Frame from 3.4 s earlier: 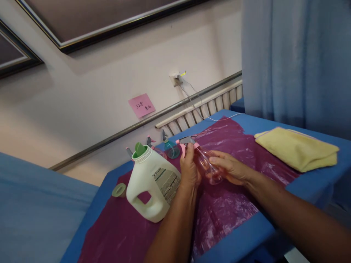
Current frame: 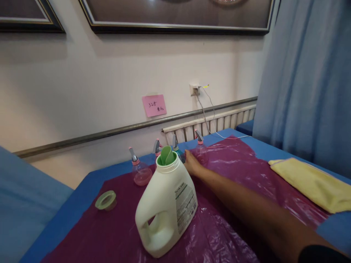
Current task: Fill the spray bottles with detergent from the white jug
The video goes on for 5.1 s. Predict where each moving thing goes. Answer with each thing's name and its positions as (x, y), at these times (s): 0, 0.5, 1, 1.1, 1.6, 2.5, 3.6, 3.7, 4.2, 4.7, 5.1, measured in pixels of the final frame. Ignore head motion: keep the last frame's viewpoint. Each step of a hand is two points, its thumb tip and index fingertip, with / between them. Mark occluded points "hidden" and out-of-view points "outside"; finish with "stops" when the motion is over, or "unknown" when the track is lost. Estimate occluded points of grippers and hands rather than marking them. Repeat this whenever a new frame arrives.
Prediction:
green spray bottle body: (180, 156) (195, 170) (226, 201) (237, 211) outside outside (245, 222) (245, 222) (239, 224) (244, 235) (244, 236)
grey and green spray head: (175, 141) (191, 149) (224, 167) (236, 173) outside outside (241, 182) (242, 178) (223, 140) (126, 234) (108, 251)

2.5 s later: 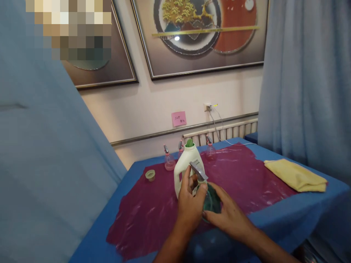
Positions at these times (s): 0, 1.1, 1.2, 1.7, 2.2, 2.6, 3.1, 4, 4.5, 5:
green spray bottle body: (211, 201) (229, 182) (229, 182) (226, 183) (229, 189) (230, 190) (231, 185) (235, 152) (235, 146) (232, 148)
grey and green spray head: (199, 172) (223, 152) (222, 150) (204, 126) (172, 170) (157, 191) (159, 184) hidden hidden hidden
left hand: (204, 183)/(191, 166) (225, 163)/(216, 154) (224, 160)/(215, 153) (206, 135)/(200, 130) unknown
right hand: (206, 211)/(205, 183) (223, 188)/(225, 169) (223, 189)/(225, 169) (222, 190)/(226, 171) (225, 194)/(228, 176) (225, 195)/(230, 177) (227, 191)/(233, 173) (235, 160)/(234, 144) (235, 151)/(231, 137) (234, 155)/(227, 140)

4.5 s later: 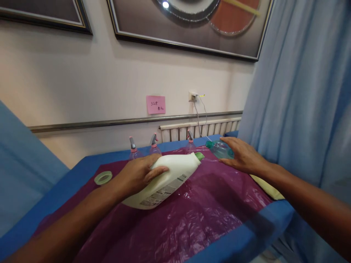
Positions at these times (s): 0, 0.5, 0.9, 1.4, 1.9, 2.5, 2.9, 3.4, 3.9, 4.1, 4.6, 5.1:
green spray bottle body: (222, 150) (218, 154) (217, 153) (215, 153) stops
right hand: (220, 158)/(217, 139) (218, 162)/(213, 143) (218, 161)/(211, 143) (218, 160)/(210, 144) (219, 158)/(210, 144) (219, 157)/(209, 145) (220, 157)/(211, 145) (220, 157)/(211, 145) (220, 157)/(210, 145) stops

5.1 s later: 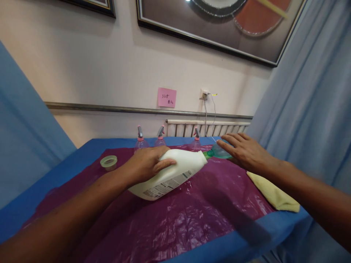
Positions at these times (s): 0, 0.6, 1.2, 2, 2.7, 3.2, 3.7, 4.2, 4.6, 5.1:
white detergent jug: (171, 172) (171, 173) (171, 173) (171, 173) (170, 174) (169, 174) (164, 174) (157, 172) (172, 169) (179, 167)
green spray bottle body: (222, 151) (221, 151) (220, 150) (218, 148) (213, 148) (212, 148) (217, 150) (208, 161) (208, 169) (208, 174)
left hand: (175, 161)/(171, 157) (174, 161)/(171, 157) (175, 161)/(171, 157) (174, 162)/(171, 158) (174, 162)/(171, 157) (173, 162)/(171, 157) (167, 162)/(166, 158) (145, 164)/(140, 162) (152, 170)/(146, 171) (132, 185)/(132, 177)
right hand: (229, 151)/(217, 143) (228, 151)/(216, 143) (227, 150)/(215, 142) (225, 146)/(213, 143) (217, 146)/(206, 145) (218, 146)/(199, 147) (220, 155)/(213, 140) (205, 167)/(210, 153) (205, 174)/(210, 161) (204, 179)/(210, 164)

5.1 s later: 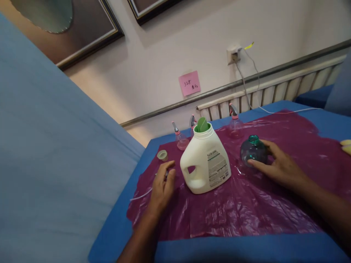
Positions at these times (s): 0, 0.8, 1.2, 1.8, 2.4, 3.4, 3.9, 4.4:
green spray bottle body: (254, 153) (251, 153) (250, 151) (255, 146) (256, 145) (256, 146) (258, 146) (260, 148)
grey and green spray head: (161, 173) (160, 172) (139, 126) (248, 89) (248, 117) (246, 121) (252, 117) (253, 117)
left hand: (175, 170)/(175, 164) (160, 177)/(160, 175) (146, 147)/(140, 140) (257, 102)/(243, 95) (257, 126)/(244, 124) (252, 127)/(244, 130) (255, 126)/(251, 128) (268, 124)/(256, 128)
right hand: (248, 160)/(255, 142) (247, 160)/(251, 139) (248, 158)/(252, 137) (254, 154)/(258, 133) (254, 151)/(259, 131) (255, 153)/(256, 135) (257, 150)/(257, 136) (258, 152)/(257, 135)

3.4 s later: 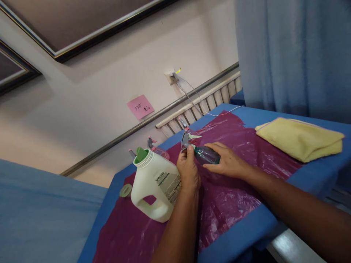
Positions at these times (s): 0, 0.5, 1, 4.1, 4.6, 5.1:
white detergent jug: (156, 186) (156, 186) (156, 186) (166, 190) (167, 187) (169, 191)
green spray bottle body: (208, 156) (209, 155) (210, 157) (177, 147) stops
grey and green spray head: (188, 140) (191, 136) (191, 136) (172, 136) stops
clear pink spray bottle: (159, 153) (159, 153) (159, 153) (159, 153) (153, 166) (154, 149)
left hand: (191, 146)/(191, 147) (193, 144)/(195, 144) (199, 141)/(197, 144) (149, 217)/(155, 216) (154, 213)/(153, 219) (155, 206)/(156, 211)

